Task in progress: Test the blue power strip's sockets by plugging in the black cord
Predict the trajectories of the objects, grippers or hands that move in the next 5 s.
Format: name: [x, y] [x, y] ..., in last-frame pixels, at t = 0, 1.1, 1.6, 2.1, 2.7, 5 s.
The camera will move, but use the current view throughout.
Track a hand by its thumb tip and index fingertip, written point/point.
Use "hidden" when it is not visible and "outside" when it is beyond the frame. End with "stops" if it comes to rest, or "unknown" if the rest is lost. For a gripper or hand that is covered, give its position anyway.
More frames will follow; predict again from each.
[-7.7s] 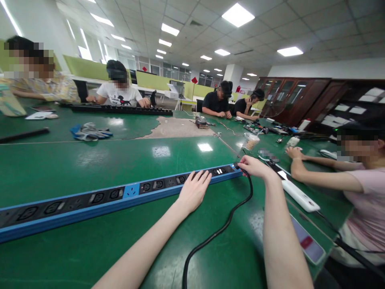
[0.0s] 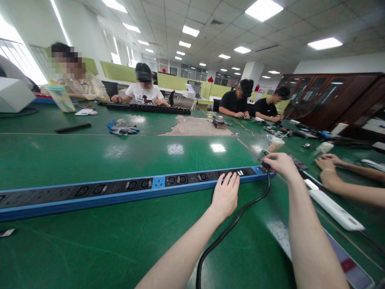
black power cord with plug: [242, 211] [249, 210] [248, 211] [254, 210] stops
right hand: [263, 160]/[265, 162] [268, 164]/[276, 166] [265, 163]/[272, 166] [267, 163]/[273, 167] [263, 162]/[270, 165] [262, 163]/[267, 163]

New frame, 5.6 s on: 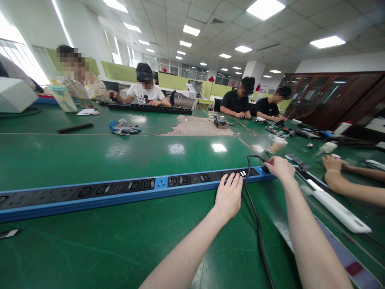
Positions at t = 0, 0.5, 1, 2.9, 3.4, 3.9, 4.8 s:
black power cord with plug: [255, 211] [256, 210] [255, 211] [264, 212] stops
right hand: [265, 163]/[269, 163] [266, 163]/[270, 164] [266, 165]/[270, 164] [277, 163]/[282, 164] [275, 164]/[280, 165] stops

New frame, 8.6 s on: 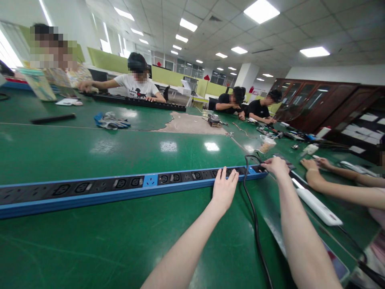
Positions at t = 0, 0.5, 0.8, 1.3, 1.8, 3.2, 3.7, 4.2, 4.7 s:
black power cord with plug: [254, 211] [254, 211] [253, 210] [253, 209] [253, 208] [253, 209] [238, 201] [231, 193] [224, 207]
left hand: [233, 184]/[240, 173] [232, 185]/[240, 173] [232, 184]/[240, 173] [233, 184]/[240, 172] [233, 184]/[240, 173] [233, 184]/[240, 172] [230, 186]/[234, 173] [180, 194]/[188, 176] [143, 197]/[156, 179]
right hand: [262, 165]/[266, 163] [262, 165]/[265, 163] [261, 165]/[266, 163] [261, 164]/[266, 164] [261, 163]/[266, 164] [263, 159]/[268, 158] [253, 147]/[255, 144] [213, 150]/[208, 147] [172, 170]/[165, 169]

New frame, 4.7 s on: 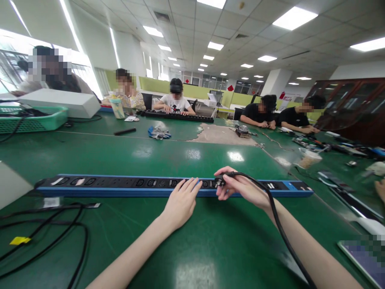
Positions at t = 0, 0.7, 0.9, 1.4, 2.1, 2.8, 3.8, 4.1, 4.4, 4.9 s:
black power cord with plug: [275, 214] [213, 232] [202, 237] [204, 234] [201, 233] [199, 239] [149, 213] [137, 225] [138, 229] [135, 263]
left hand: [194, 197]/[203, 183] [95, 190]/[106, 180] [85, 194]/[99, 184] [73, 193]/[79, 187] [76, 194]/[83, 184] [76, 195]/[86, 183] [74, 196]/[84, 184] [74, 195]/[83, 184] [73, 196]/[83, 185] [66, 198]/[78, 186]
right hand: [225, 177]/[216, 176] [170, 192]/[165, 181] [165, 189]/[163, 181] [161, 195]/[165, 184] [168, 185]/[166, 177] [178, 183]/[167, 178] [145, 217]/[138, 208] [135, 230]/[131, 214] [132, 246]/[137, 224] [101, 194]/[106, 203]

